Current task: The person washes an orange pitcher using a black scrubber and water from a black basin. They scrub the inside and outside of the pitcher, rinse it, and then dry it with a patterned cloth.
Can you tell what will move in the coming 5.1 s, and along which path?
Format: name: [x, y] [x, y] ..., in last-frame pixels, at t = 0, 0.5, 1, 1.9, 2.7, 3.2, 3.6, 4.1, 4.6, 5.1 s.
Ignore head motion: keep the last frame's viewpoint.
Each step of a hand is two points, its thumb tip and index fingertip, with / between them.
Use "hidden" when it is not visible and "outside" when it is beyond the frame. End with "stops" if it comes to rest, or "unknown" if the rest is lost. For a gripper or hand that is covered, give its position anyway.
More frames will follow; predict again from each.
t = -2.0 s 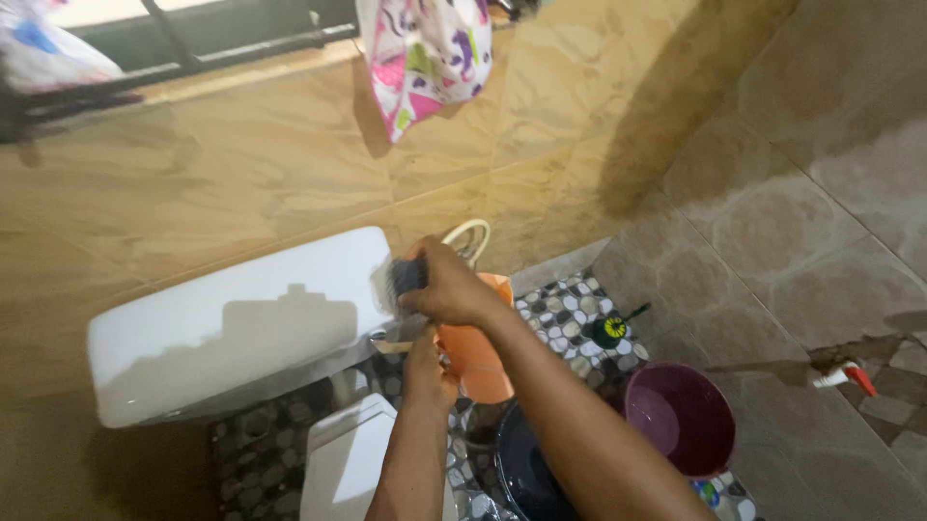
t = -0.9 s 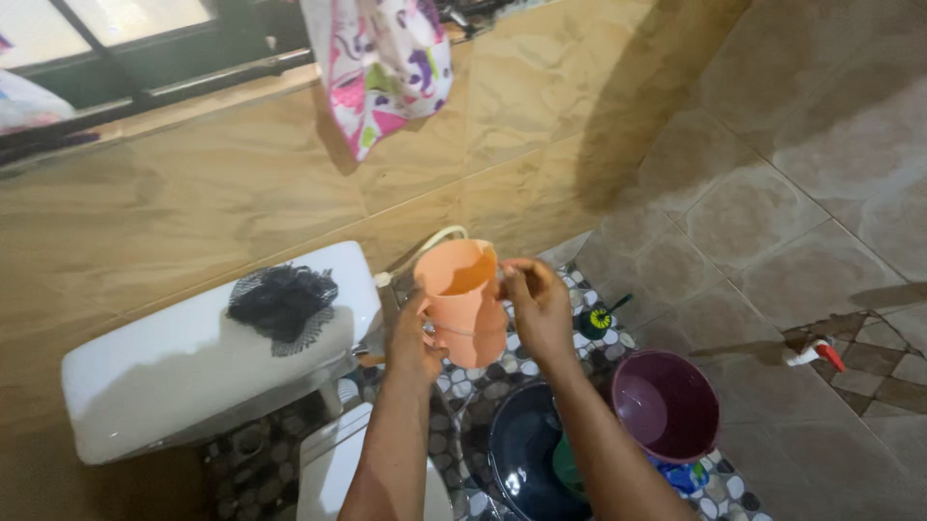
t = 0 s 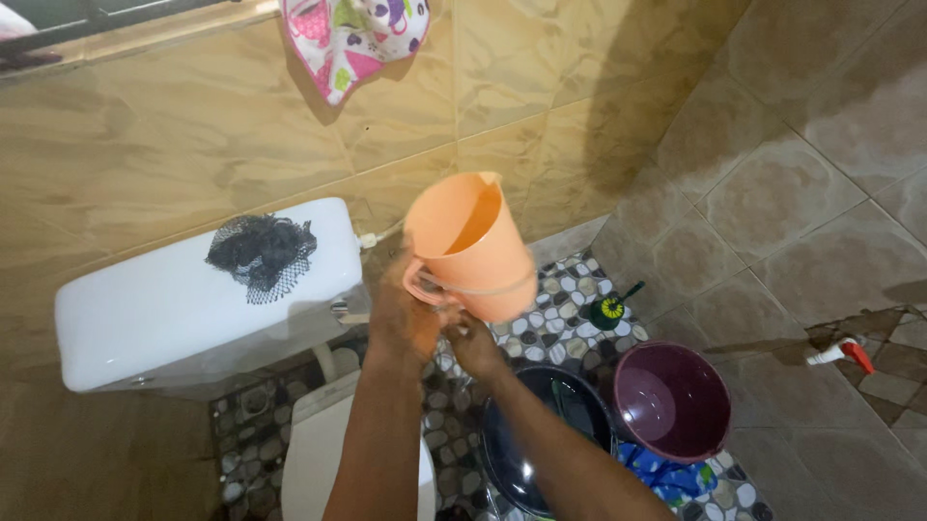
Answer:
orange plastic pitcher with attached tube: [471, 247] [401, 231] [438, 302] [487, 372] [463, 369] [489, 348] [484, 342] [482, 334] [478, 335] [485, 325]
left hand: [412, 238]/[439, 235] [355, 245]/[359, 275] [396, 305]/[380, 324] [470, 361]/[445, 358] [457, 341]/[457, 350] [492, 371]/[488, 365] [488, 363]/[485, 356] [491, 352]/[480, 341] [487, 342]/[474, 337] [463, 323]/[441, 335]
right hand: [444, 328]/[450, 326] [499, 346]/[500, 355] [530, 324]/[547, 324] [501, 289]/[500, 295] [465, 314]/[461, 296] [481, 262]/[476, 260] [506, 256]/[508, 244] [484, 299]/[482, 278] [475, 311]/[471, 308] [533, 273]/[531, 270]

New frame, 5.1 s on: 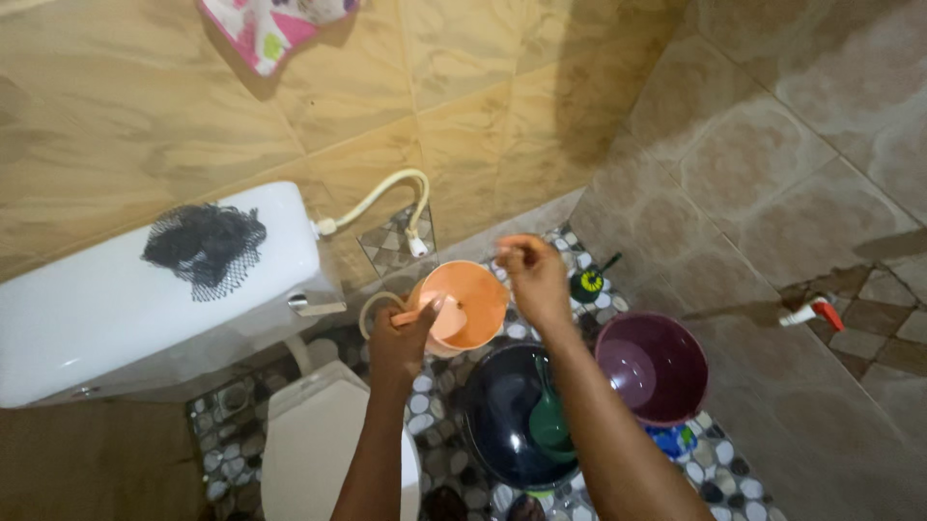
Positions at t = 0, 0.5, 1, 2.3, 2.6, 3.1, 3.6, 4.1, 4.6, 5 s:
orange plastic pitcher with attached tube: [458, 307] [468, 355] [464, 383] [456, 366] [453, 364] [453, 366] [454, 365] [472, 370] [468, 357] [459, 339]
left hand: [435, 306]/[414, 320] [452, 350]/[427, 355] [454, 371]/[435, 372] [448, 354]/[427, 340] [440, 352]/[423, 340] [440, 350]/[422, 350] [441, 349]/[426, 337] [463, 353]/[446, 349] [470, 360]/[447, 353] [444, 333]/[432, 329]
right hand: [503, 250]/[501, 247] [537, 350]/[542, 359] [504, 376]/[494, 380] [474, 367]/[461, 358] [532, 398]/[527, 395] [510, 370]/[504, 366] [497, 369]/[487, 367] [438, 354]/[441, 352] [450, 337]/[447, 334] [450, 342]/[449, 341]

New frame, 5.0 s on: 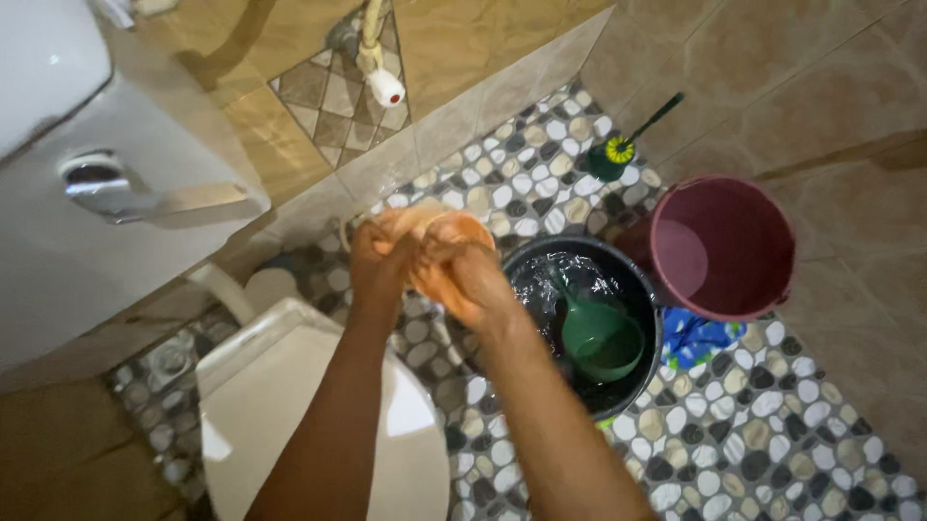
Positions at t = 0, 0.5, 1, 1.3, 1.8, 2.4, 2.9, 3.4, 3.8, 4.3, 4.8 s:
orange plastic pitcher with attached tube: [439, 243] [462, 264] [431, 276] [431, 269] [377, 211] [397, 158] [442, 190] [475, 170] [502, 145] [522, 120] [505, 138]
left hand: [415, 235]/[396, 231] [454, 240]/[418, 238] [412, 258]/[385, 239] [415, 245]/[379, 245] [449, 216]/[411, 211] [485, 201]/[462, 186] [367, 169]/[372, 176] [396, 182]/[429, 186] [441, 177]/[445, 173] [475, 252]/[474, 244] [419, 211]/[440, 208]
right hand: [426, 249]/[423, 248] [427, 263]/[426, 255] [474, 248]/[457, 235] [501, 246]/[503, 237] [456, 212]/[441, 214] [454, 178]/[437, 181] [474, 148]/[459, 133] [514, 165]/[473, 119] [552, 143]/[543, 92] [578, 120]/[576, 59] [562, 126]/[546, 72]

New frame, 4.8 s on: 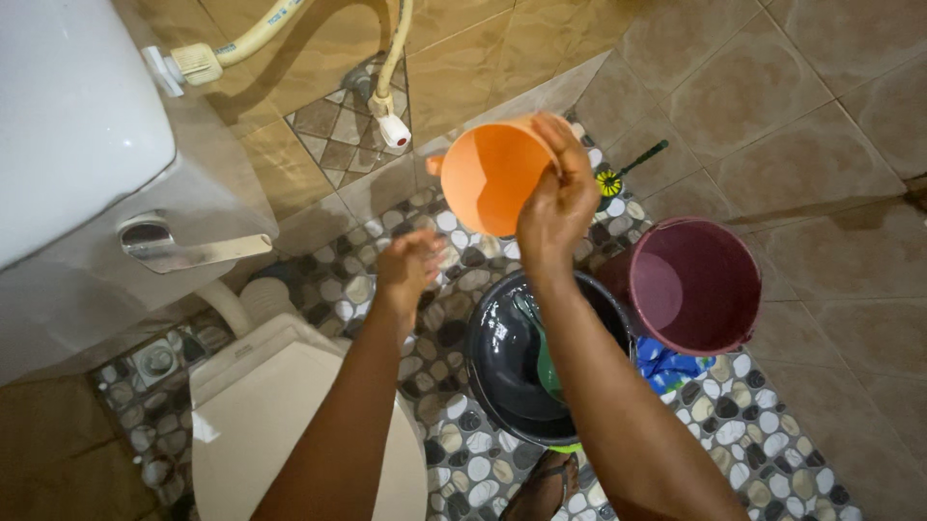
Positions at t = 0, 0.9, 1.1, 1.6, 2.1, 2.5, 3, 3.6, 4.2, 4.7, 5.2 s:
orange plastic pitcher with attached tube: [501, 177] [508, 164] [500, 162] [506, 160] [475, 210] [433, 265] [425, 304] [424, 297] [426, 304] [407, 294] [395, 302]
left hand: [413, 233]/[432, 230] [468, 208]/[441, 177] [461, 195]/[439, 168] [454, 204]/[451, 174] [419, 200]/[439, 183] [410, 252]/[390, 267] [408, 292]/[382, 314] [405, 290]/[397, 298] [424, 299]/[406, 291] [412, 303]/[390, 269] [420, 291]/[392, 308]
right hand: [554, 171]/[542, 122] [398, 232]/[389, 199] [393, 241]/[370, 207] [412, 247]/[386, 203] [500, 277]/[473, 238] [508, 352]/[501, 342] [503, 352]/[494, 347] [500, 338]/[501, 335] [443, 297]/[432, 286] [439, 304]/[439, 288] [428, 334]/[418, 321]

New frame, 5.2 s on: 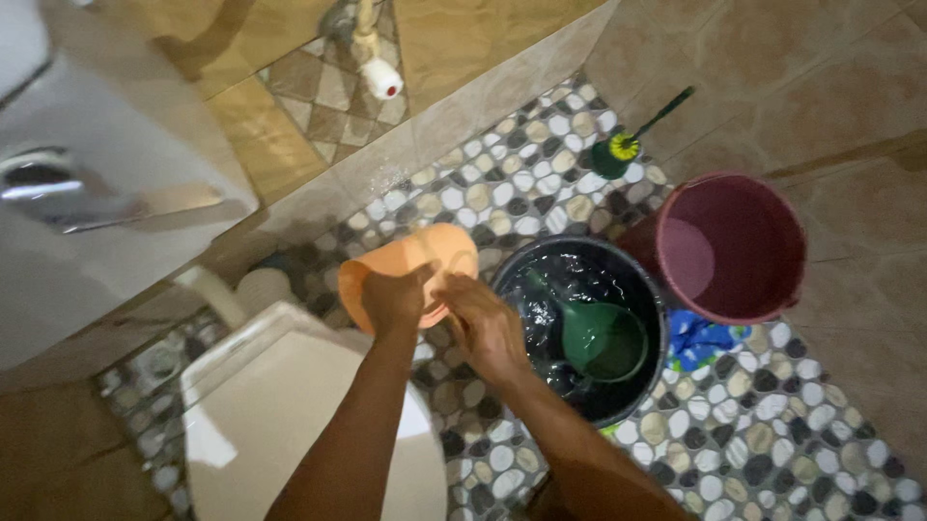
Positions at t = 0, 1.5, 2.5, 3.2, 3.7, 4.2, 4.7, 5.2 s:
orange plastic pitcher with attached tube: [410, 276] [408, 278] [452, 279] [439, 274] [438, 276] [443, 279] [428, 286] [420, 279]
left hand: [436, 263]/[407, 283] [443, 286]/[409, 257] [467, 291]/[463, 253] [450, 292]/[454, 277] [441, 282]/[418, 262] [432, 266]/[447, 263] [443, 283]/[448, 278] [437, 295]/[432, 294]
right hand: [448, 306]/[436, 291] [517, 265]/[489, 263] [452, 180]/[457, 221] [487, 245]/[488, 227] [544, 321]/[537, 319] [461, 241]/[450, 235] [453, 256]/[435, 250] [543, 340]/[534, 340]

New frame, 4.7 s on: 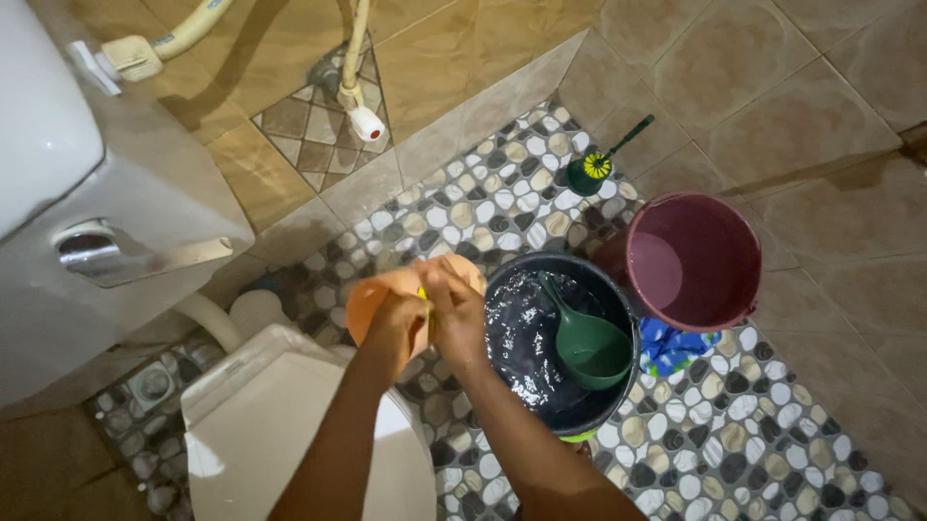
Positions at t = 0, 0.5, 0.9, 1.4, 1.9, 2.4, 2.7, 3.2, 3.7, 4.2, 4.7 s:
orange plastic pitcher with attached tube: [413, 302] [404, 296] [407, 313] [415, 309] [404, 304] [430, 293] [416, 287] [422, 299] [429, 281] [419, 278] [437, 268]
left hand: [427, 300]/[431, 294] [420, 311]/[417, 310] [426, 332]/[424, 319] [414, 296]/[414, 313] [410, 310]/[407, 300] [419, 284]/[428, 287] [421, 283]/[424, 288] [435, 292]/[441, 309] [430, 336]/[434, 332] [402, 326]/[413, 315] [424, 310]/[377, 285]
right hand: [434, 274]/[417, 269] [529, 349]/[520, 349] [493, 321]/[477, 320] [461, 275]/[463, 258] [526, 331]/[518, 323] [456, 318]/[449, 311] [514, 344]/[506, 343] [425, 321]/[417, 327] [452, 269]/[457, 232] [458, 301]/[459, 294] [485, 252]/[473, 291]

